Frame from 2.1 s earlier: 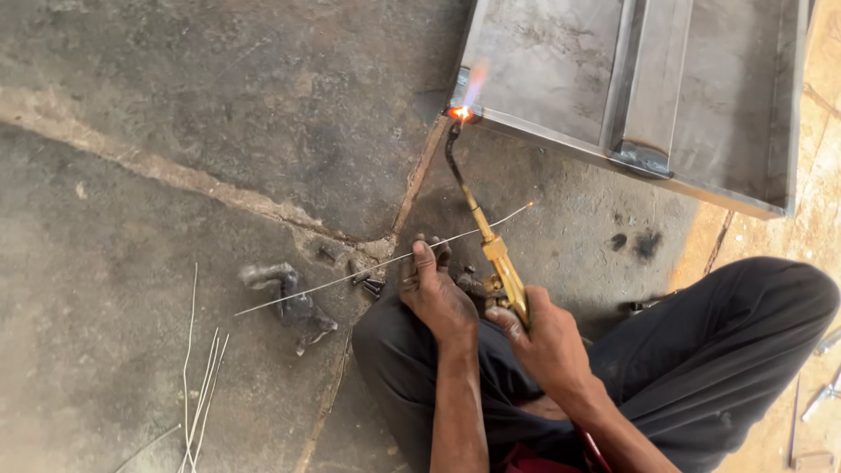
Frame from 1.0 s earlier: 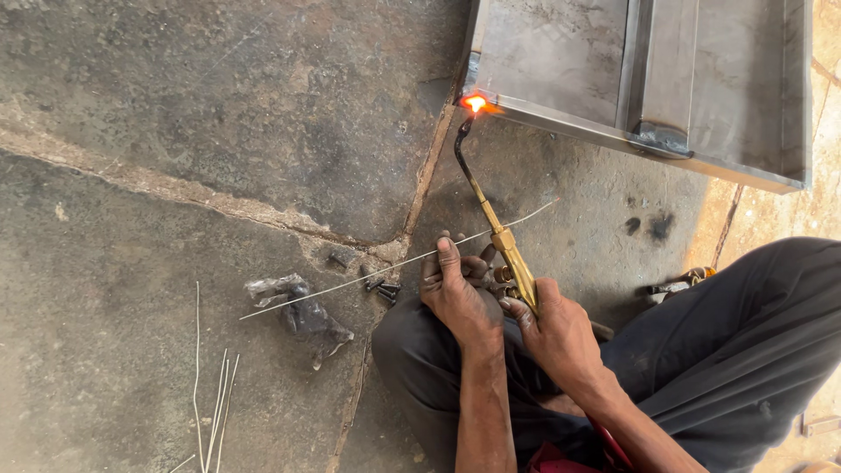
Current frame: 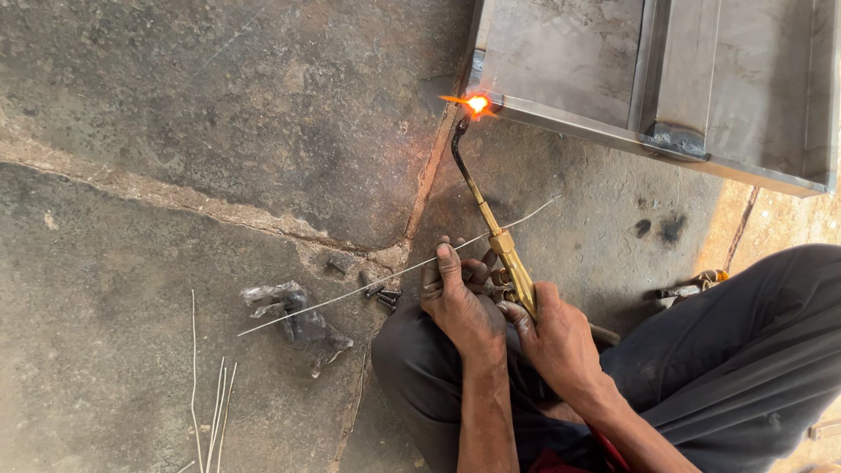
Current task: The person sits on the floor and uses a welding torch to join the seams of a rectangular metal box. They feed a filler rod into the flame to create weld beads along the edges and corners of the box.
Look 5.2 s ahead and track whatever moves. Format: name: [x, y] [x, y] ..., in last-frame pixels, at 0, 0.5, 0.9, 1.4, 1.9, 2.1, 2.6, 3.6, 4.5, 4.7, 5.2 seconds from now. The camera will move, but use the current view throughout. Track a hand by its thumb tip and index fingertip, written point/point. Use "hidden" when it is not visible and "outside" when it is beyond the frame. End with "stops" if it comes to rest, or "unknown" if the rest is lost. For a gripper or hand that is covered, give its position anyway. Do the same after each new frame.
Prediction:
brass welding torch: [501, 243] [512, 249] [570, 232] [559, 224] stops
thin filler rod: [401, 272] [411, 271] [333, 345] [370, 328] [382, 310] [381, 311] [377, 314] [360, 330] stops
left hand: [444, 249]/[456, 243] [442, 252]/[454, 247] [412, 261]/[419, 246] [436, 256]/[438, 248] [439, 259]/[429, 250] [441, 259]/[431, 251] [440, 257]/[431, 250] stops
right hand: [508, 308]/[533, 299] [531, 316]/[546, 307] [607, 284]/[569, 291] [602, 276]/[567, 281] stops

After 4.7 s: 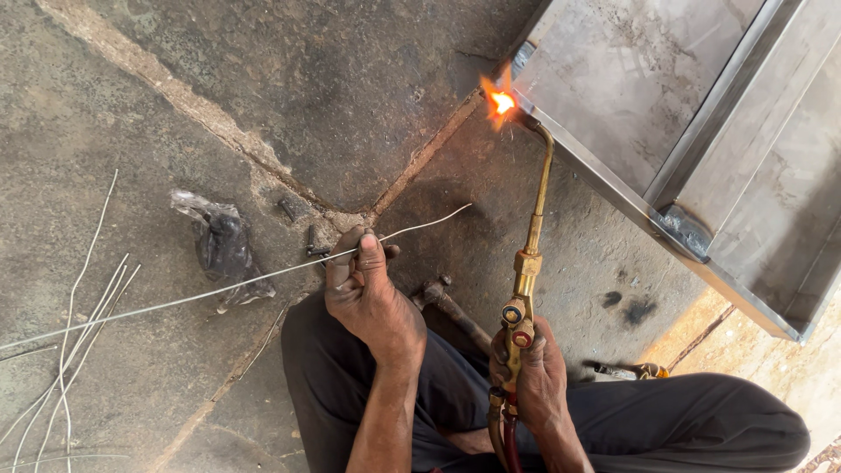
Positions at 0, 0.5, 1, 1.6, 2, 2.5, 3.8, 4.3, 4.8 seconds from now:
brass welding torch: [527, 264] [527, 265] [531, 269] [827, 423] [792, 465] outside [666, 461] outside [652, 466]
thin filler rod: [247, 281] [245, 285] [246, 287] [361, 239] outside [708, 225] outside [748, 98] [725, 398]
rectangular metal box: [696, 131] [696, 131] [696, 131] [696, 131] [696, 131] [664, 107] [526, 15] [610, 161] [651, 248]
left hand: [368, 240]/[369, 228] [367, 242]/[368, 230] [370, 240]/[370, 229] [469, 225]/[482, 226] [783, 233]/[752, 224] [678, 223]/[708, 189] outside outside [742, 385]/[724, 355]
right hand: [537, 339]/[506, 322] [538, 338]/[506, 320] [541, 342]/[507, 326] [823, 458]/[769, 420] outside outside/[625, 466] outside outside outside

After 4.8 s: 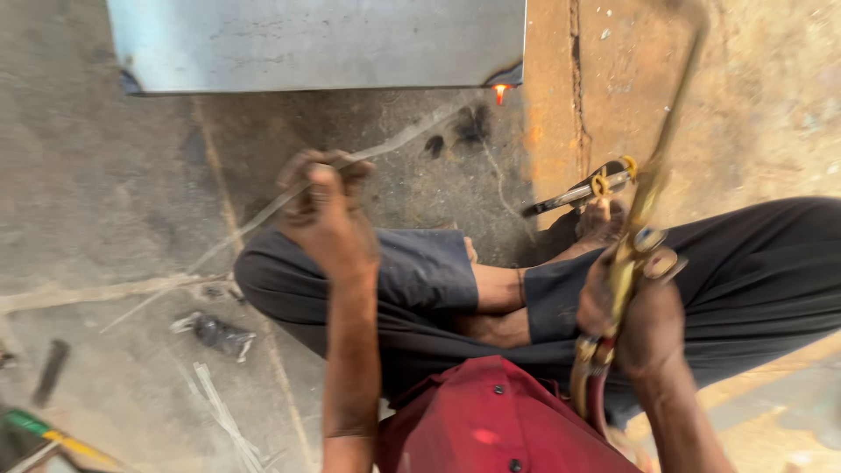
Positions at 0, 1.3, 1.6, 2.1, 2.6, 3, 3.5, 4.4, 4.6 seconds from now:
brass welding torch: [653, 177] [591, 214] [592, 211] [590, 210] [592, 214] [591, 218] [598, 218] [594, 232] [594, 235]
thin filler rod: [282, 201] [385, 219] [389, 215] [389, 210] [391, 211] [394, 214] [389, 221] [374, 231] [374, 233]
left hand: [314, 158]/[305, 145] [456, 151]/[456, 139] [457, 150]/[457, 138] [454, 147]/[453, 136] [455, 149]/[453, 138] [455, 152]/[453, 142] [460, 155]/[457, 143] [462, 162]/[458, 154] [465, 164]/[460, 155]
right hand: [662, 243]/[603, 259] [629, 274]/[584, 288] [630, 272]/[585, 286] [631, 270]/[583, 284] [628, 274]/[584, 286] [627, 277]/[585, 290] [637, 279]/[593, 292] [625, 296]/[587, 308] [624, 297]/[586, 310]

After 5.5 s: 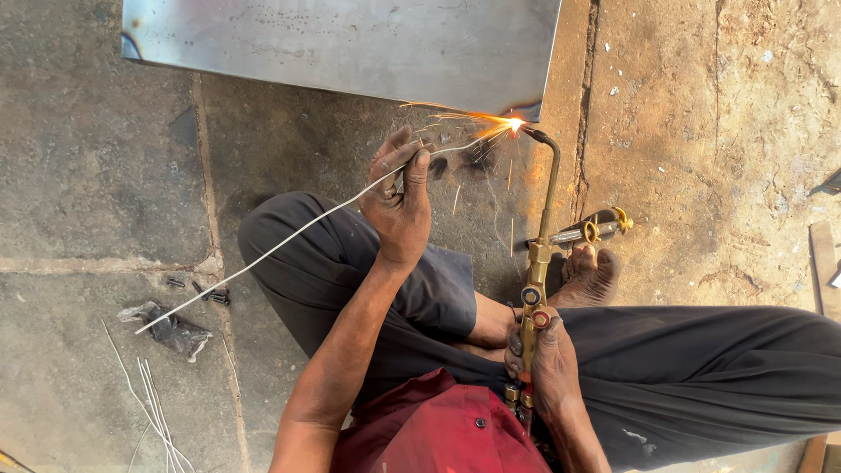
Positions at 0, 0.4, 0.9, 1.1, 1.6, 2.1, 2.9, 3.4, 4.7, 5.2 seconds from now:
brass welding torch: [539, 252] [552, 255] [580, 265] [567, 267] [566, 269] [570, 272] [576, 287] [589, 238] stops
thin filler rod: [315, 219] [316, 228] [434, 295] [434, 292] [442, 287] [445, 293] [454, 289] [432, 287] [399, 278] [400, 282]
left hand: [421, 162]/[417, 150] [420, 170]/[416, 155] [530, 250]/[528, 237] [533, 251]/[531, 239] [540, 256]/[536, 244] [547, 256]/[542, 247] [557, 269]/[550, 256] [532, 228]/[524, 219] [503, 212]/[499, 203] [496, 215]/[490, 203]
right hand: [556, 314]/[522, 324] [594, 325]/[537, 333] [571, 335]/[599, 318] [556, 334]/[587, 322] [550, 333]/[586, 331] [553, 335]/[591, 332] [584, 362]/[588, 345] [599, 300]/[572, 311] [605, 301]/[572, 311] [607, 308]/[573, 308]

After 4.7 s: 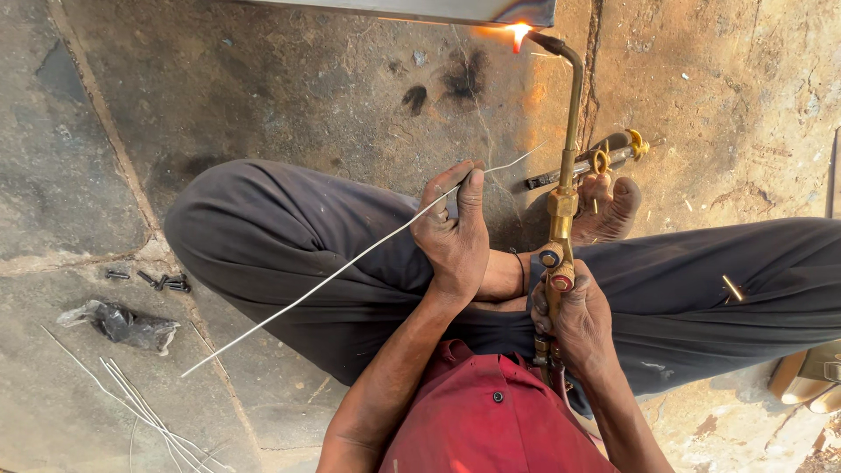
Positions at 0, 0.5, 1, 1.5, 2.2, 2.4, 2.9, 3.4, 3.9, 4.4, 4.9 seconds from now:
brass welding torch: [562, 202] [563, 202] [569, 208] [679, 195] [662, 203] [651, 212] [652, 220] [649, 220] [650, 222] [651, 225] [651, 239]
thin filler rod: [360, 258] [361, 263] [315, 212] [393, 254] [414, 197] [414, 198] [418, 201] [420, 203] [419, 206] [415, 201] [203, 175]
left hand: [477, 180]/[472, 168] [469, 183]/[463, 169] [314, 238]/[295, 224] [446, 176]/[433, 166] [427, 187]/[415, 178] [426, 196]/[413, 187] [431, 200]/[418, 190] [432, 203]/[422, 194] [432, 205]/[421, 196] [411, 202]/[401, 192] [181, 206]/[181, 210]
right hand: [582, 274]/[545, 281] [584, 283]/[546, 278] [583, 288]/[551, 283] [754, 274]/[696, 277] [727, 267]/[677, 266] [720, 272]/[666, 268] [726, 288]/[667, 279] [718, 280]/[662, 276] [721, 287]/[663, 280] [719, 289]/[660, 280] [719, 307]/[669, 294]

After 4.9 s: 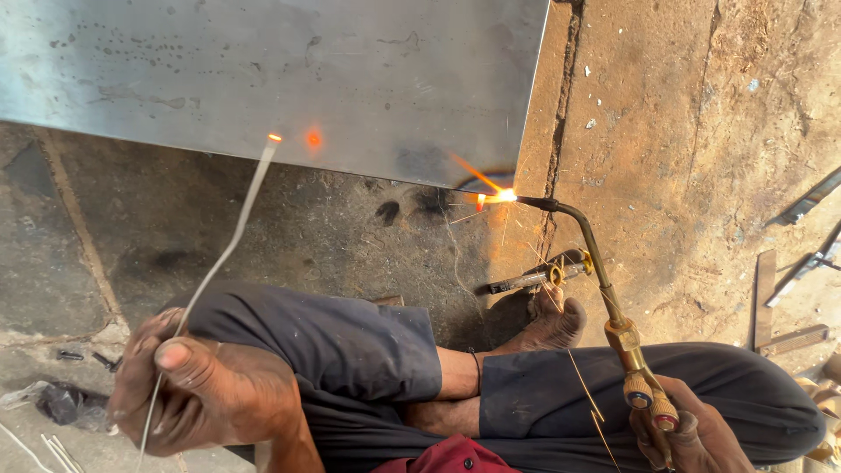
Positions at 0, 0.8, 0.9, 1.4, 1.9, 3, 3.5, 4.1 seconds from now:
brass welding torch: [622, 334] [619, 331] [616, 333] [677, 336] [671, 316] [558, 290] stops
thin filler rod: [191, 306] [182, 300] [180, 300] [187, 301] [355, 295] [448, 101] [444, 96] [453, 99]
left hand: [166, 351]/[163, 342] [152, 346]/[151, 343] [150, 344]/[150, 342] [158, 342]/[154, 341] [332, 308]/[336, 289] [586, 123]/[592, 102] stops
right hand: [683, 415]/[637, 386] [680, 407]/[630, 382] [676, 409]/[630, 384] [728, 423]/[661, 381] [684, 384]/[627, 374] [600, 360]/[538, 352] [592, 357]/[535, 351] [592, 361]/[535, 356]

